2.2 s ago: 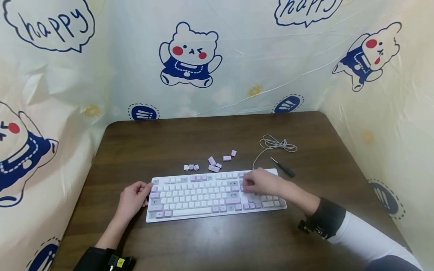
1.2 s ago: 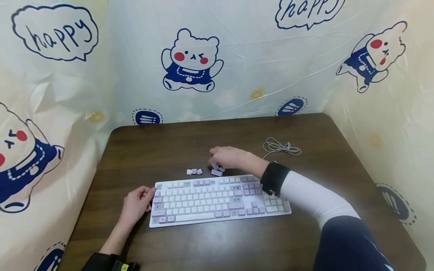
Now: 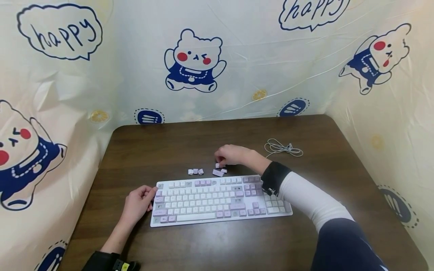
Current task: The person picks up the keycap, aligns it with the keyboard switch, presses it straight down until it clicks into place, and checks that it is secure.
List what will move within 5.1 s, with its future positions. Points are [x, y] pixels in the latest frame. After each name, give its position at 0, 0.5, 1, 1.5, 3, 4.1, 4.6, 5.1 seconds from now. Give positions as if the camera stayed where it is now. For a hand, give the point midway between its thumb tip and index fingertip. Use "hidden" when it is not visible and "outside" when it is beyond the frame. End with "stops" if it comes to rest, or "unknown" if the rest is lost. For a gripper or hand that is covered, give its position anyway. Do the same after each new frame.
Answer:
wide lilac keycap: [218, 165] [222, 162] [237, 166] [236, 177] [236, 183] stops
right hand: [213, 165] [217, 164] [230, 168] [230, 178] [230, 187] [231, 187] [237, 176] [235, 165]

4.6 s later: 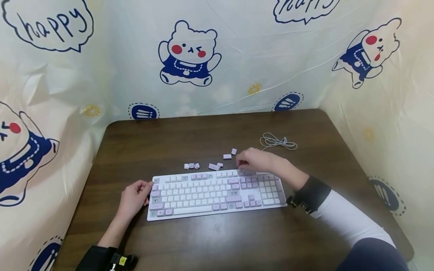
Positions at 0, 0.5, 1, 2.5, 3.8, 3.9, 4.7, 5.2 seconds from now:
long lilac Enter keycap: [214, 167] [214, 167] [214, 167] [213, 166] [240, 166] [240, 170] [235, 189] [234, 191]
right hand: [232, 170] [230, 159] [212, 162] [209, 166] [236, 168] [236, 171] [230, 191] [229, 193]

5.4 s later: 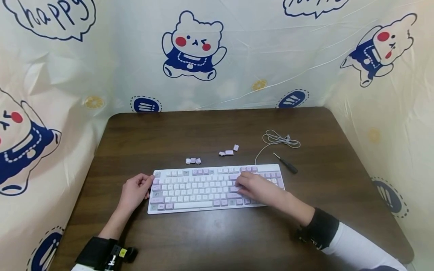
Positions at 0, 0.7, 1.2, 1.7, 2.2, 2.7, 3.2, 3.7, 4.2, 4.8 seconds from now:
right hand: [230, 190] [229, 190] [229, 190] [228, 191] [228, 190] [227, 191] [226, 191] [225, 191] [225, 170] [215, 153]

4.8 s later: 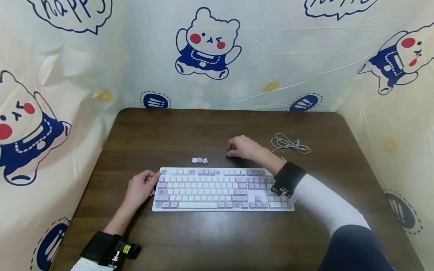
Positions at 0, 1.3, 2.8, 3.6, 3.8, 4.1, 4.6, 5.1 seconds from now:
small lilac keycap: [229, 155] [229, 159] [238, 203] stops
right hand: [222, 154] [222, 160] [230, 206] unknown

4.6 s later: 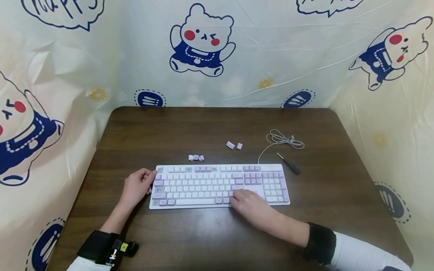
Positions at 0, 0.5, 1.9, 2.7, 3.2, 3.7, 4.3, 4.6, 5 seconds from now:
right hand: [228, 204] [228, 199] [225, 202] [229, 202] [227, 202] [218, 166] [197, 158] stops

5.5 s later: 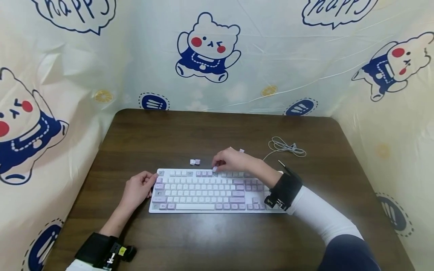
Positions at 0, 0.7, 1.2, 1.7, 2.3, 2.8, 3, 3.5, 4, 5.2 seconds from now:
left hand: [149, 178] [150, 178] [150, 178] [151, 178] [149, 183] [153, 184] [155, 184] [153, 174] [198, 157] [231, 155]
right hand: [208, 169] [208, 175] [209, 174] [210, 174] [250, 165] [275, 168] [277, 168] stops

